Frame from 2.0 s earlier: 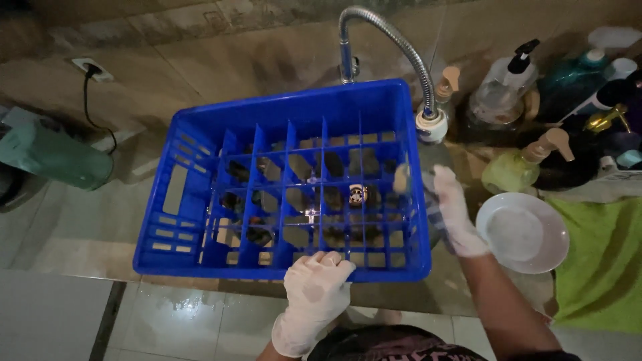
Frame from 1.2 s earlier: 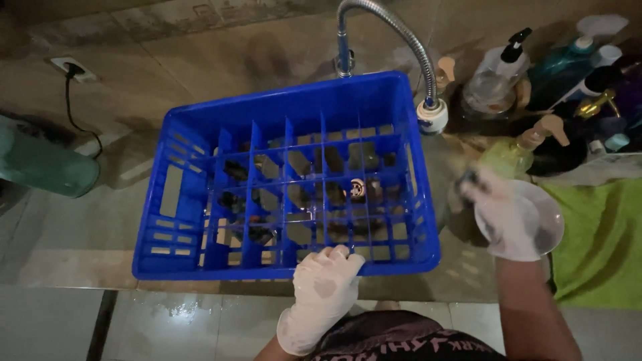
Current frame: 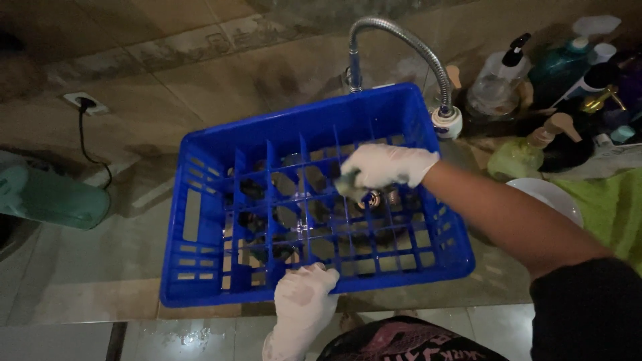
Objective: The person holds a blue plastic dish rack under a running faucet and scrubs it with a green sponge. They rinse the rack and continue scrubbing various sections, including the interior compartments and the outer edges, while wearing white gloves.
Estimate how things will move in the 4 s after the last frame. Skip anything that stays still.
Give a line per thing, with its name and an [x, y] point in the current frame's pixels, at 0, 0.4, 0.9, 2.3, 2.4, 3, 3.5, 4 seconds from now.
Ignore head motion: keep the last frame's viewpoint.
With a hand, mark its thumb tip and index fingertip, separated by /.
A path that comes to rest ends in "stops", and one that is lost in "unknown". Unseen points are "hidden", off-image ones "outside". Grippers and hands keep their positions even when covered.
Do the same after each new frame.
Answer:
blue plastic dish rack: [313, 199] [308, 197] [296, 201] [296, 202] [295, 201] [292, 205] stops
green and yellow sponge: [349, 187] [375, 173] [356, 172] [359, 178] [360, 178] [390, 171] [397, 178] [385, 176]
left hand: [321, 292]/[321, 292] [323, 289]/[323, 290] [332, 288]/[329, 286] [318, 300]/[321, 290] [318, 300]/[319, 291] [319, 299]/[323, 291] [332, 301]/[326, 283] [315, 293]/[322, 286]
right hand: [364, 181]/[359, 187] [391, 180]/[386, 175] [371, 183]/[353, 165] [364, 171]/[365, 171] [361, 170]/[364, 170] [401, 168]/[398, 167] [381, 191]/[392, 185] [392, 191]/[392, 179]

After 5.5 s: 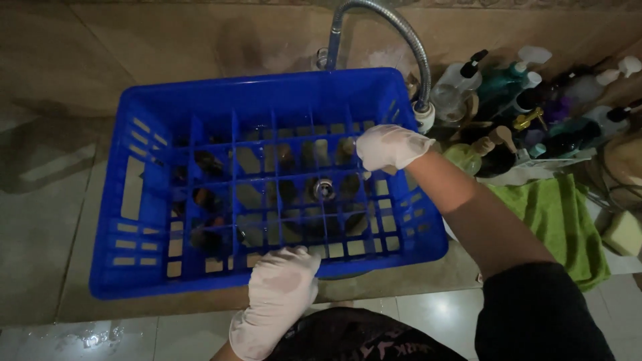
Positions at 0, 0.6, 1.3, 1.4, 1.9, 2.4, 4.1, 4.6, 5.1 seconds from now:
green and yellow sponge: [362, 164] hidden hidden hidden [339, 116] [328, 134] [370, 148] [322, 139] [348, 110]
left hand: [285, 277]/[288, 274] [286, 269]/[295, 278] [302, 266]/[295, 274] [286, 268]/[294, 275] [278, 268]/[294, 278] [271, 259]/[298, 280] [274, 262]/[293, 277] [275, 266]/[295, 275] [275, 267]/[298, 275]
right hand: [373, 164]/[383, 167] [374, 158]/[380, 165] [371, 154]/[365, 152] [373, 154]/[366, 149] [330, 118]/[348, 132] [323, 127]/[324, 116] [372, 128]/[367, 128] [328, 146]/[317, 128] [346, 125]/[352, 128]

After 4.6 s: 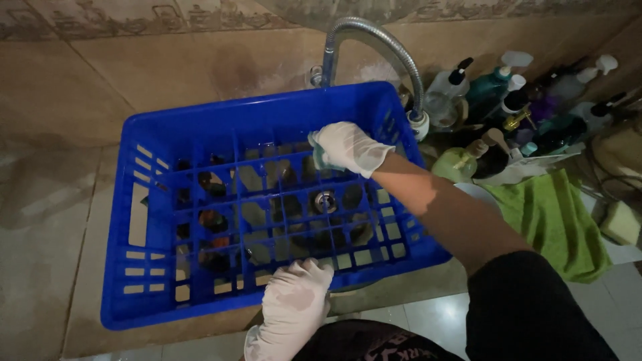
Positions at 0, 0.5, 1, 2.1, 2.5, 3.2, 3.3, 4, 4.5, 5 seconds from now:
green and yellow sponge: [321, 152] [346, 123] [359, 140] [333, 138] [323, 147] [359, 138] [361, 131] [407, 100] [348, 154] [444, 174]
flexible metal faucet with white nozzle: [396, 48] [396, 48] [396, 48] [396, 48] [396, 48] [396, 48] [396, 48] [415, 35] [369, 59] [374, 66]
left hand: [287, 282]/[307, 289] [286, 283]/[310, 290] [288, 272]/[308, 287] [291, 271]/[309, 287] [288, 283]/[306, 287] [290, 270]/[308, 286] [295, 273]/[310, 287] [303, 281]/[309, 285] [304, 285]/[309, 287] [308, 284]/[313, 288]
right hand: [328, 159]/[315, 143] [344, 138]/[351, 140] [358, 137]/[360, 133] [333, 144]/[323, 131] [321, 139]/[328, 144] [373, 117]/[356, 124] [362, 127]/[352, 130] [413, 82]/[431, 94] [349, 142]/[349, 140] [443, 161]/[431, 150]

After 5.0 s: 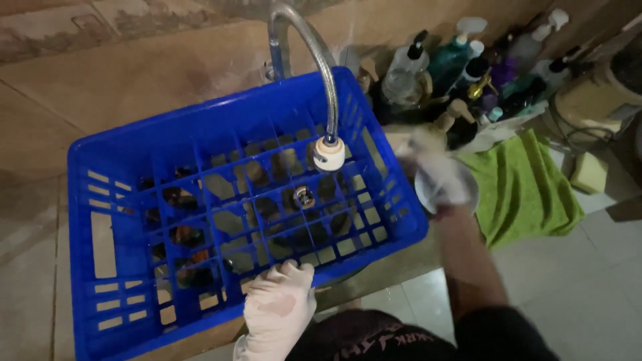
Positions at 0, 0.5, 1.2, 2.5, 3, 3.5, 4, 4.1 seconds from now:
green and yellow sponge: [409, 153] [388, 146] [378, 139] [388, 167] [380, 160] [378, 157] [384, 125] [375, 144]
right hand: [406, 141]/[394, 131] [387, 143]/[385, 145] [373, 141]/[377, 150] [392, 176]/[397, 179] [377, 163]/[377, 162] [369, 153]/[365, 157] [373, 125]/[380, 125] [375, 137]/[374, 138]

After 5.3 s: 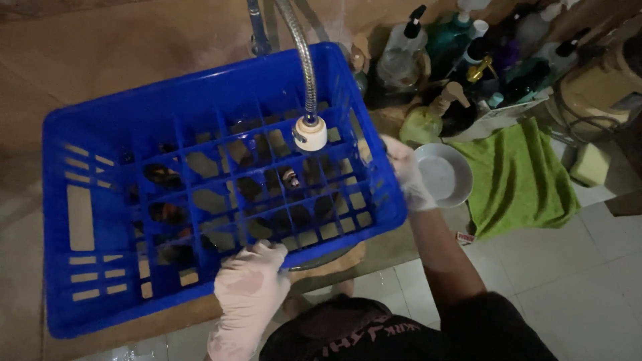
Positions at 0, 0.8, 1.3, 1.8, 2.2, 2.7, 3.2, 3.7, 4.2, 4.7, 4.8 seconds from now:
green and yellow sponge: [373, 151] [281, 147] [264, 160] [297, 204] [291, 204] [294, 207] [295, 186] [291, 195] [287, 205] [274, 153] [262, 148]
left hand: [269, 271]/[265, 267] [247, 250]/[259, 270] [249, 260]/[261, 268] [249, 257]/[261, 270] [245, 255]/[256, 268] [242, 252]/[258, 270] [244, 264]/[257, 272] [230, 267]/[253, 274] [246, 259]/[260, 267] [248, 259]/[262, 267] [242, 264]/[259, 270]
right hand: [368, 154]/[365, 161] [285, 136]/[285, 145] [309, 152]/[264, 158] [301, 209]/[310, 207] [294, 212]/[297, 209] [298, 210]/[306, 210] [299, 188]/[291, 186] [317, 192]/[319, 197] [284, 207]/[284, 198] [259, 158]/[260, 139] [264, 163]/[254, 141]

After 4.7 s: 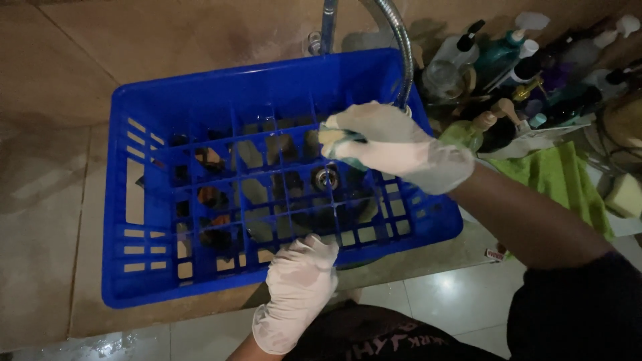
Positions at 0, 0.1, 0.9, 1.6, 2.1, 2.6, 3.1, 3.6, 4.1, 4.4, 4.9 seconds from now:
green and yellow sponge: [343, 144] [326, 139] [278, 143] [235, 131] [201, 138] [170, 140] [376, 153] [386, 154] [321, 120] [326, 105] hidden
left hand: [299, 248]/[311, 258] [293, 252]/[309, 261] [300, 248]/[310, 260] [317, 262]/[317, 259] [322, 263]/[322, 259] [319, 255]/[316, 256] [313, 249]/[309, 261] [304, 261]/[306, 262] [309, 264]/[310, 264] [297, 258]/[307, 263] [295, 248]/[306, 261]
right hand: [330, 148]/[329, 130] [328, 154]/[317, 132] [268, 137]/[270, 132] [236, 130]/[234, 135] [212, 140]/[213, 140] [177, 141]/[182, 140] [375, 155]/[352, 123] [388, 133]/[378, 154] [326, 130]/[327, 127] [319, 102]/[328, 97] [356, 120]/[349, 120]

